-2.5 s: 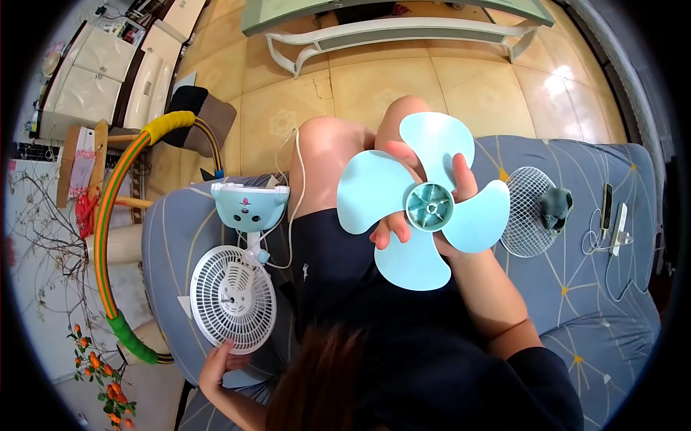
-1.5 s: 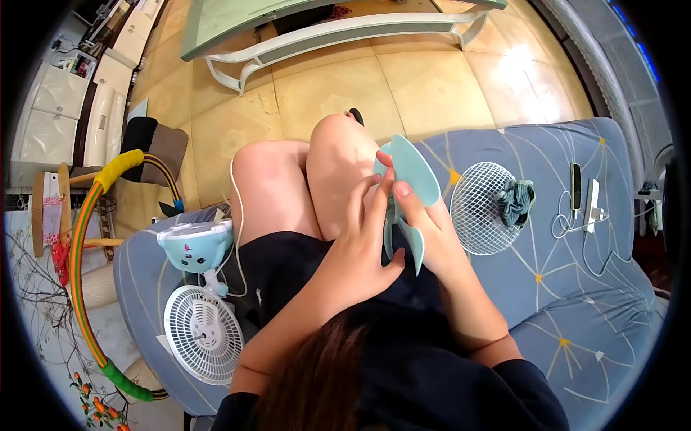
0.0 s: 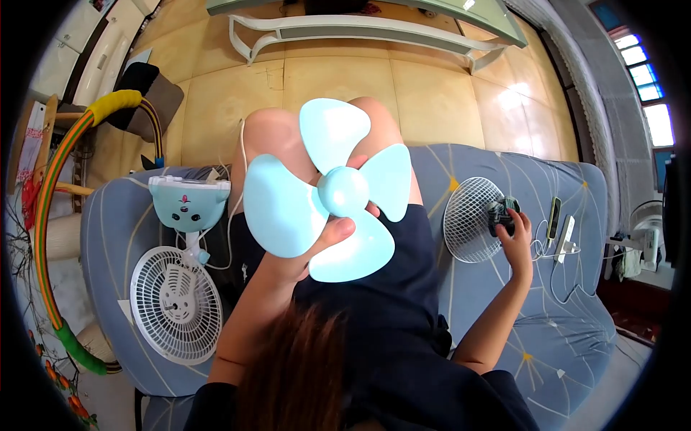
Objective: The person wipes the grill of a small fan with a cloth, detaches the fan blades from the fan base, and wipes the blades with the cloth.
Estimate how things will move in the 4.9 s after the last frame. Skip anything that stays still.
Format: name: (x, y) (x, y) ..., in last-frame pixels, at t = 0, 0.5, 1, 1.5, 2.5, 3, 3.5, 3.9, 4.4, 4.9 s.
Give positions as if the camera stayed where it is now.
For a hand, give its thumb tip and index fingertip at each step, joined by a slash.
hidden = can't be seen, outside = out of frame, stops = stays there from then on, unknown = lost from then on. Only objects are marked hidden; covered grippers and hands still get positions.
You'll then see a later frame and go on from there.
light blue fan blades: (341, 192) (326, 197) (224, 81) (265, 144) (409, 112) (387, 123) (371, 117) (365, 122) (348, 117) (330, 108)
green striped cloth: (502, 215) (519, 193) (540, 190) (417, 177) (461, 175) (440, 191) (434, 196) (449, 191) (441, 202) (431, 201)
left hand: (360, 228)/(315, 127) (344, 231)/(343, 151) (248, 112)/(227, 38) (316, 184)/(274, 69) (432, 142)/(424, 94) (423, 160)/(414, 93) (401, 156)/(391, 84) (397, 161)/(391, 81) (377, 145)/(374, 81) (352, 137)/(343, 66)
right hand: (500, 227)/(508, 213) (556, 196)/(549, 178) (576, 105)/(534, 60) (386, 111)/(407, 88) (455, 103)/(459, 102) (436, 109)/(438, 107) (431, 111)/(433, 109) (451, 104)/(453, 104) (425, 124)/(429, 123) (410, 131)/(409, 125)

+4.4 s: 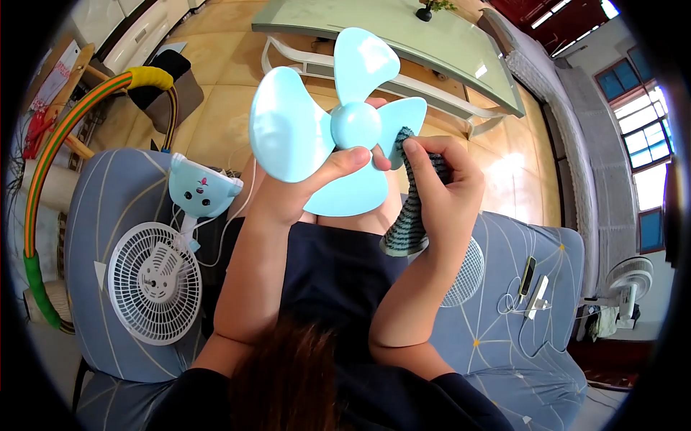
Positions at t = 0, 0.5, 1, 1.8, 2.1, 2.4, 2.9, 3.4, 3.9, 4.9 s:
light blue fan blades: (354, 126) (343, 118) (344, 115) (338, 111) (369, 136) (375, 143) (370, 139) (368, 141) (369, 145) (373, 130)
left hand: (370, 147)/(377, 107) (354, 138)/(357, 94) (355, 136)/(363, 91) (352, 129)/(356, 85) (383, 163)/(389, 123) (390, 168)/(393, 125) (387, 166)/(394, 121) (382, 165)/(388, 123) (386, 172)/(390, 128) (377, 179)/(377, 100)
right hand: (409, 146)/(413, 147) (397, 150)/(398, 148) (414, 140)/(417, 136) (404, 152)/(407, 148) (419, 142)/(423, 140) (405, 148)/(410, 141) (406, 152)/(407, 142) (399, 160)/(401, 150) (399, 163)/(399, 150) (405, 151)/(409, 135)

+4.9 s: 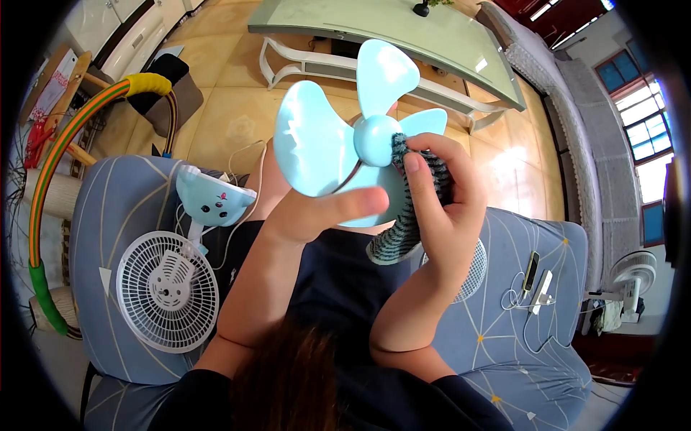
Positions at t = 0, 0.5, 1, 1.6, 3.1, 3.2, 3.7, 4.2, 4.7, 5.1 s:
light blue fan blades: (376, 140) (358, 133) (349, 129) (348, 134) (354, 130) (361, 137) (357, 134) (357, 132) (361, 136) (362, 137)
green striped cloth: (406, 207) (389, 194) (383, 197) (387, 201) (381, 194) (389, 189) (389, 190) (386, 196) stops
left hand: (381, 193)/(378, 108) (347, 148)/(368, 103) (315, 136)/(351, 96) (319, 139)/(351, 101) (336, 137)/(366, 105) (344, 140)/(371, 111) (329, 132)/(367, 111) (338, 150)/(365, 100) (355, 166)/(370, 104) (357, 165)/(372, 107)
right hand: (407, 160)/(411, 144) (387, 147)/(396, 133) (381, 145)/(383, 132) (380, 150)/(382, 138) (379, 139)/(394, 136) (387, 134)/(400, 131) (385, 133)/(395, 132) (381, 141)/(390, 141) stops

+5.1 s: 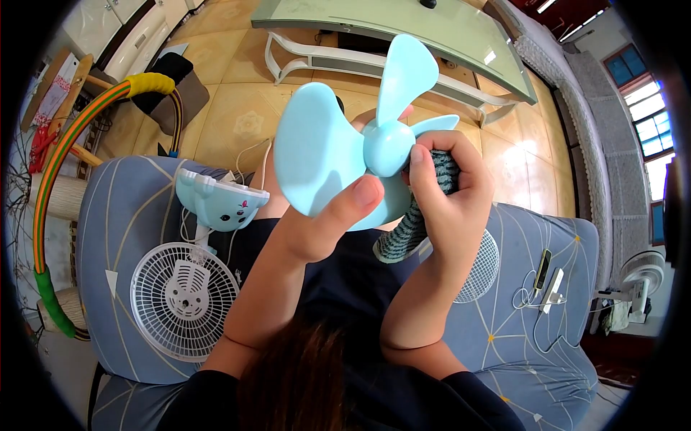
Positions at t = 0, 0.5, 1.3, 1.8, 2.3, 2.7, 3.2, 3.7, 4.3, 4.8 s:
light blue fan blades: (387, 148) (388, 149) (384, 142) (381, 145) (390, 153) (388, 154) (394, 155) (395, 158) (374, 132) (361, 125)
green striped cloth: (412, 209) (413, 208) (408, 200) (401, 196) (404, 195) (402, 195) (408, 196) (411, 197) (397, 206) (384, 200)
left hand: (384, 182)/(395, 113) (383, 185)/(395, 113) (353, 142)/(392, 99) (372, 162)/(396, 112) (395, 183)/(395, 120) (393, 179)/(398, 127) (394, 184)/(399, 128) (393, 188)/(400, 134) (321, 117)/(376, 104) (306, 114)/(365, 99)
right hand: (407, 150)/(416, 151) (408, 153)/(417, 153) (414, 151)/(430, 138) (407, 145)/(419, 136) (414, 142)/(422, 133) (405, 149)/(416, 139) (422, 144)/(427, 134) (418, 148)/(424, 132) (388, 170)/(391, 159) (375, 167)/(378, 154)

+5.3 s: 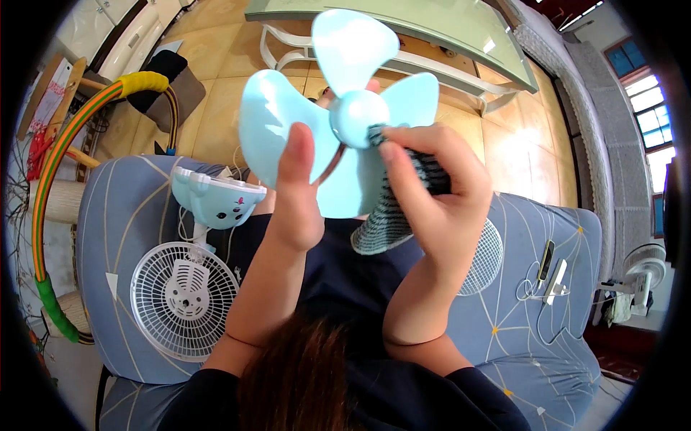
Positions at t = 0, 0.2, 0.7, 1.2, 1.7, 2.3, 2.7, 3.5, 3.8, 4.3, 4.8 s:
light blue fan blades: (358, 119) (343, 108) (336, 104) (328, 104) (310, 100) (295, 100) (284, 98) (282, 100) (316, 103) (324, 104) (338, 107)
green striped cloth: (393, 196) (377, 200) (364, 199) (364, 200) (364, 205) (352, 234) (359, 220) (343, 227) (359, 199) (361, 216) (373, 198)
left hand: (288, 104)/(359, 85) (263, 104)/(344, 73) (277, 119)/(335, 69) (252, 125)/(324, 70) (214, 138)/(304, 70) (214, 131)/(297, 71) (201, 133)/(283, 71) (206, 135)/(276, 75) (224, 134)/(309, 72) (229, 134)/(320, 73) (253, 134)/(332, 72)
right hand: (388, 150)/(392, 139) (358, 161)/(363, 147) (357, 153)/(365, 143) (357, 158)/(363, 147) (351, 167)/(353, 154) (332, 201)/(328, 187) (345, 188)/(343, 174) (316, 200)/(321, 196) (349, 157)/(353, 143) (342, 183)/(342, 168) (364, 155)/(366, 144)

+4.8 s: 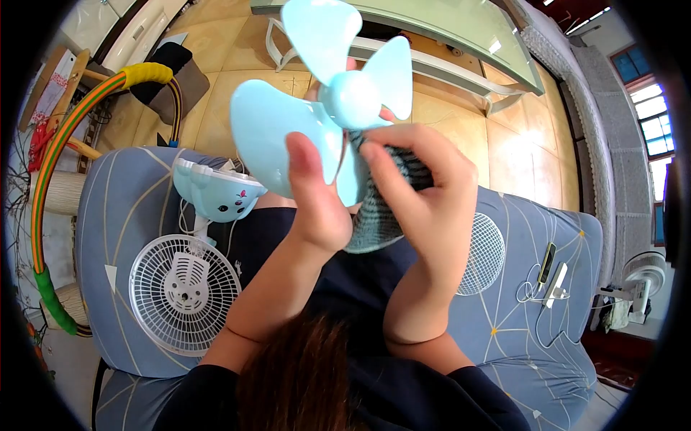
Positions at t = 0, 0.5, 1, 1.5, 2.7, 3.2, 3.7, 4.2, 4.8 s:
light blue fan blades: (350, 100) (325, 92) (313, 89) (324, 91) (358, 101) (376, 117) (371, 111) (360, 67) (331, 56)
green striped cloth: (381, 195) (381, 229) (395, 201) (409, 195) (434, 186) (448, 180) (442, 196) (419, 203) (397, 208)
left hand: (261, 124)/(342, 65) (222, 122)/(323, 66) (209, 126)/(312, 65) (219, 113)/(332, 70) (242, 95)/(365, 81) (286, 87)/(360, 88) (247, 93)/(345, 78) (304, 83)/(369, 51) (305, 93)/(365, 53)
right hand: (373, 151)/(376, 140) (359, 205)/(355, 188) (381, 165)/(383, 152) (401, 154)/(410, 142) (431, 141)/(438, 135) (461, 130)/(468, 121) (453, 131)/(447, 127) (432, 131)/(421, 136) (380, 157)/(383, 163)

